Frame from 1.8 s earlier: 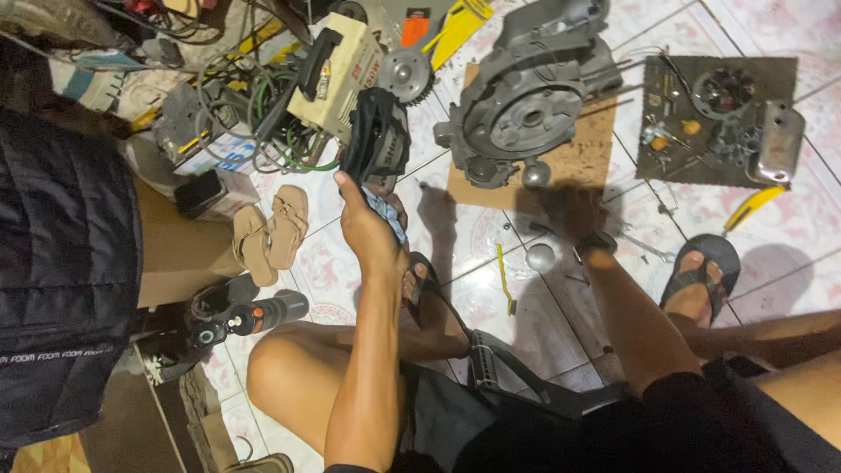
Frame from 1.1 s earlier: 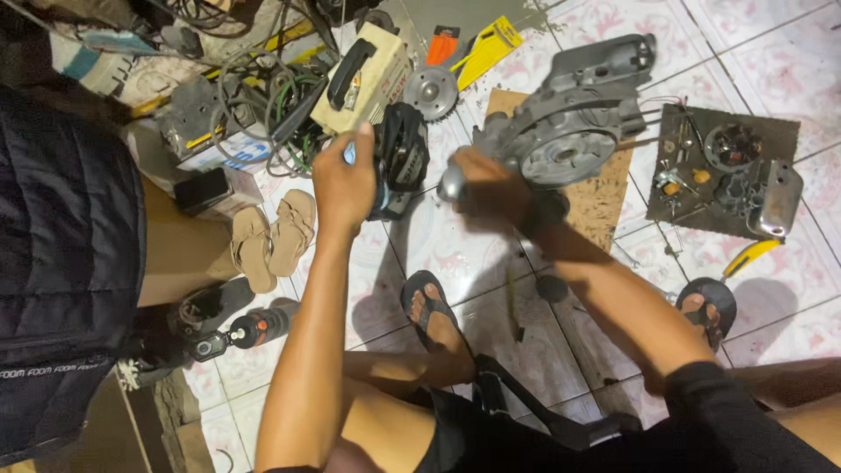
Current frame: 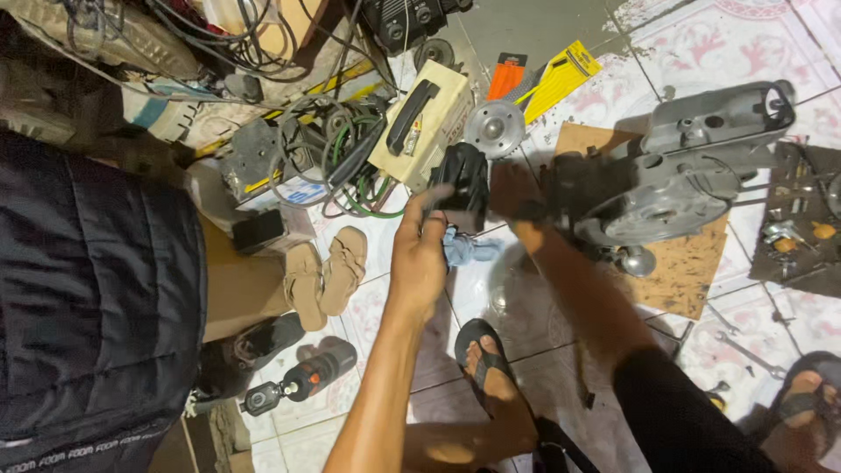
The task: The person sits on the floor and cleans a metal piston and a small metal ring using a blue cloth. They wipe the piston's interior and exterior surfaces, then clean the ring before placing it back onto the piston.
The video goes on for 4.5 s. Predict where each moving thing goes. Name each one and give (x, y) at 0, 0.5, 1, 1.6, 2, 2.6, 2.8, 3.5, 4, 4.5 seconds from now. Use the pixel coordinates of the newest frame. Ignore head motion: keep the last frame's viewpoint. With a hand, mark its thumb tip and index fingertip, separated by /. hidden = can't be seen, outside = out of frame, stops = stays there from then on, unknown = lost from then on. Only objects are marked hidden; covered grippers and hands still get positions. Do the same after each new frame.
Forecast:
blue cloth: (467, 247) (537, 288) outside (803, 384) (824, 306) (757, 202) (754, 191) (759, 199) outside outside
thin metal ring: (710, 180) (710, 180) (710, 180) (710, 180) (710, 180) (679, 205) (680, 201) (679, 208) (736, 265) (801, 326)
black zip pouch: (460, 187) (459, 207) stops
left hand: (437, 217)/(447, 186) (446, 203)/(482, 166) (662, 355)/(830, 370) (726, 413)/(813, 426) (762, 299)/(763, 302) (717, 244)/(713, 243) (723, 253)/(718, 251) (704, 252)/(701, 244) (766, 292)/(777, 266) outside/(831, 368)
right hand: (488, 189)/(494, 172) (541, 330)/(539, 243) outside (801, 373)/(779, 354) (811, 264)/(822, 249) (736, 199)/(744, 193) (736, 185)/(743, 182) (744, 196)/(748, 193) outside outside

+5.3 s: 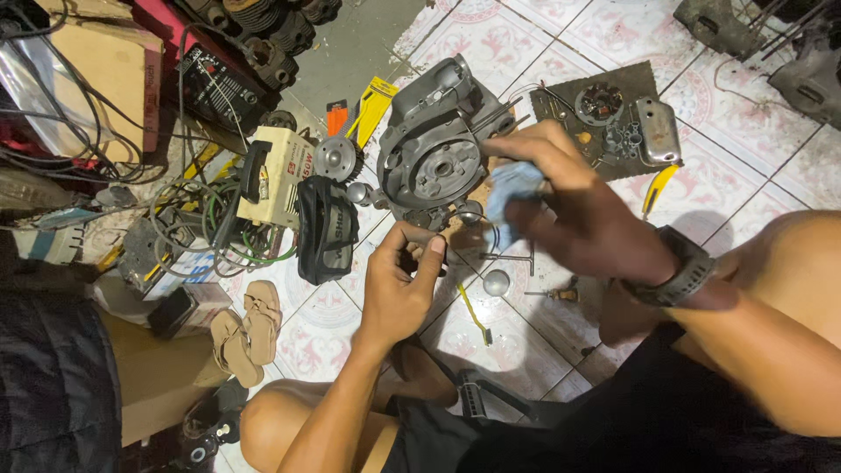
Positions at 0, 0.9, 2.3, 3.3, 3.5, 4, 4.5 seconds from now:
blue cloth: (513, 194) (491, 215) (478, 235) (480, 248) (476, 253) (476, 251) (478, 262)
thin metal ring: (468, 236) (462, 237) (440, 246) (442, 243) (439, 249) (441, 248) (443, 242)
left hand: (438, 241)/(436, 250) (431, 239)/(435, 240) (410, 255)/(409, 250) (425, 256)/(426, 254) (418, 258)/(420, 258) (422, 249)/(432, 241) (412, 248)/(428, 245)
right hand: (511, 208)/(485, 149) (478, 240)/(472, 188) (507, 239)/(493, 200) (456, 251)/(454, 238) (472, 247)/(457, 235) (456, 254)/(452, 238) (462, 241)/(471, 240)

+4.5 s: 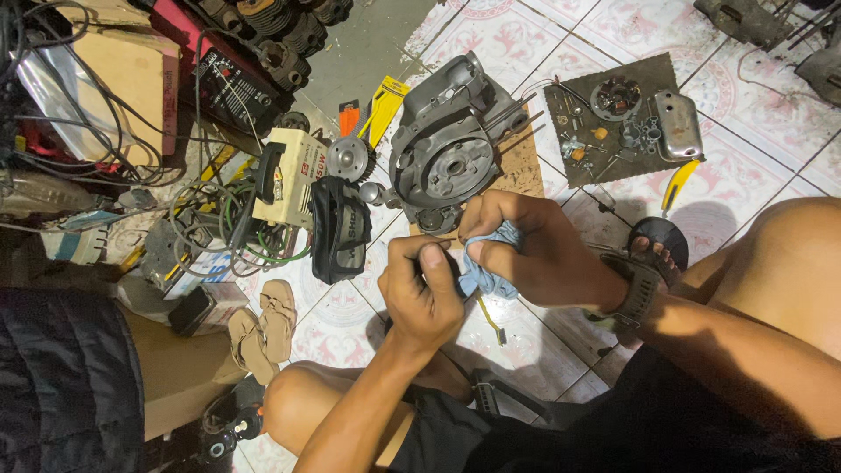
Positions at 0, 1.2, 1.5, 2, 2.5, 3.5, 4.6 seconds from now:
blue cloth: (489, 263) (490, 275) (486, 275) (485, 281) (487, 271) (493, 274) (485, 282)
left hand: (422, 249)/(439, 246) (435, 258)/(444, 250) (414, 257)/(429, 249) (404, 238)/(420, 236) (427, 249)/(436, 249) (441, 253)/(447, 255) (408, 264)/(421, 253)

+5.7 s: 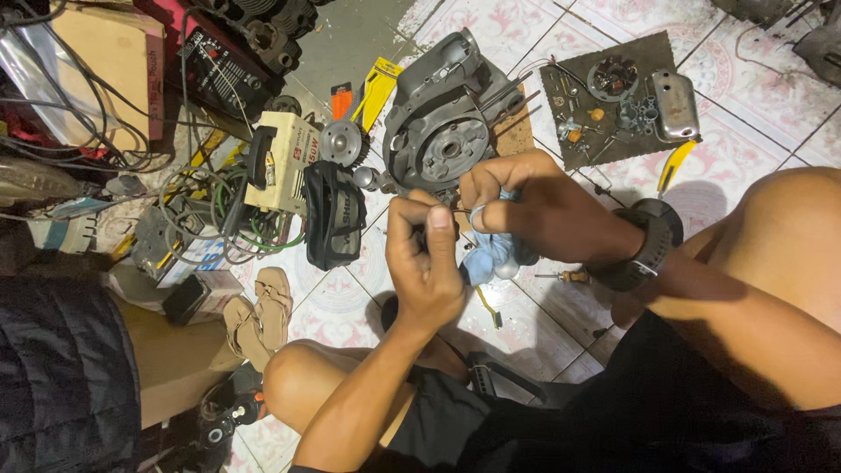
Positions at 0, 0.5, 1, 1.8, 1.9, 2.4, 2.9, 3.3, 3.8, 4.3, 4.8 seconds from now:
blue cloth: (488, 251) (498, 250) (495, 256) (507, 251) (505, 254) (495, 243) (501, 246) (493, 247) (499, 246) (493, 243) (496, 203)
thin metal ring: (459, 214) (460, 228) (473, 211) (482, 203) (481, 202) (451, 195) (474, 192) (453, 204) (478, 203) (459, 198) (441, 193)
left hand: (435, 209)/(444, 226) (411, 191)/(435, 196) (462, 206)/(469, 231) (467, 196)/(468, 209) (476, 203)/(472, 231) (416, 194)/(439, 221) (465, 193)/(471, 229) (422, 206)/(446, 233) (459, 197)/(470, 228) (426, 196)/(451, 227) (403, 188)/(431, 213)
right hand: (475, 220)/(486, 224) (479, 222)/(490, 226) (482, 218)/(487, 225) (495, 215)/(501, 219) (494, 215)/(497, 220) (476, 204)/(487, 211) (489, 207)/(495, 214) (477, 211)/(487, 217) (484, 207)/(496, 214) (481, 207)/(492, 209) (498, 173)/(495, 170)

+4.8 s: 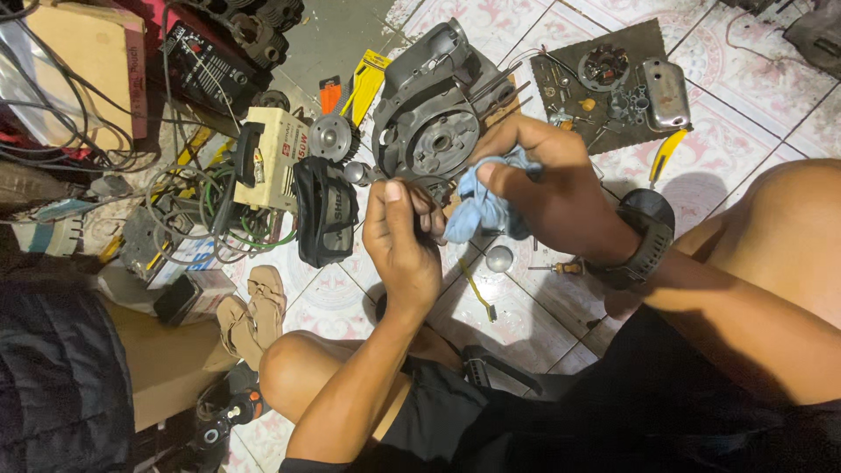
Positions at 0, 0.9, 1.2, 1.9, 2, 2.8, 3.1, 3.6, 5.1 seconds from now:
blue cloth: (484, 200) (500, 207) (509, 191) (561, 191) (563, 189) (580, 166) (554, 189) (536, 170) (437, 255)
grey metal piston: (499, 258) (499, 258) (499, 258) (499, 258) (505, 255) (505, 230) (475, 244) (450, 244) (368, 282)
thin metal ring: (427, 191) (451, 173) (458, 183) (521, 196) (530, 203) (561, 197) (523, 218) (476, 196) (381, 257)
left hand: (389, 186)/(418, 210) (427, 182)/(436, 159) (435, 187)/(441, 175) (509, 282)/(496, 241) (508, 283)/(493, 244) (489, 236)/(496, 202) (439, 236)/(478, 212) (436, 247)/(456, 214) (361, 265)/(380, 240)
right hand: (485, 169)/(482, 166) (482, 186)/(473, 188) (480, 186)/(490, 187) (538, 195)/(547, 189) (551, 196)/(553, 201) (553, 171)/(553, 153) (525, 189)/(530, 184) (489, 178)/(500, 180) (410, 260)/(405, 251)

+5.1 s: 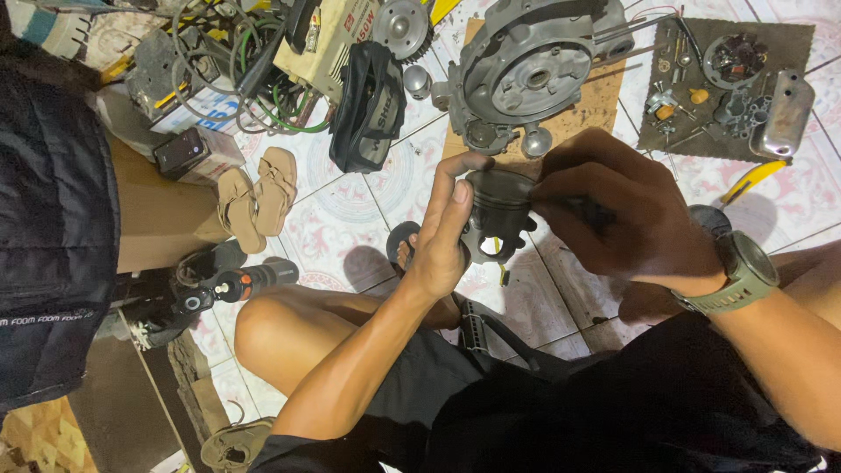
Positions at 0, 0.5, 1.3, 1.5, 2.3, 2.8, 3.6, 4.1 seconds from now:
blue cloth: (578, 210) hidden hidden hidden hidden (643, 207) hidden hidden
grey metal piston: (497, 214) (500, 209) (524, 216) (537, 228) (558, 253) (536, 219) (534, 208) (541, 207)
thin metal ring: (502, 188) (508, 183) (598, 165) (586, 192) (579, 226) (568, 190) (558, 181) (561, 180)
left hand: (463, 188)/(485, 165) (459, 179)/(483, 167) (512, 228)/(507, 161) (509, 224)/(537, 195) (532, 214)/(562, 199) (502, 186)/(532, 177) (480, 177)/(501, 165) (487, 177)/(504, 166)
right hand: (536, 204)/(538, 191) (544, 201)/(540, 190) (629, 150)/(635, 148) (616, 186)/(603, 186) (584, 200)/(554, 202) (579, 235)/(589, 202) (609, 203)/(589, 199) (607, 198)/(595, 196)

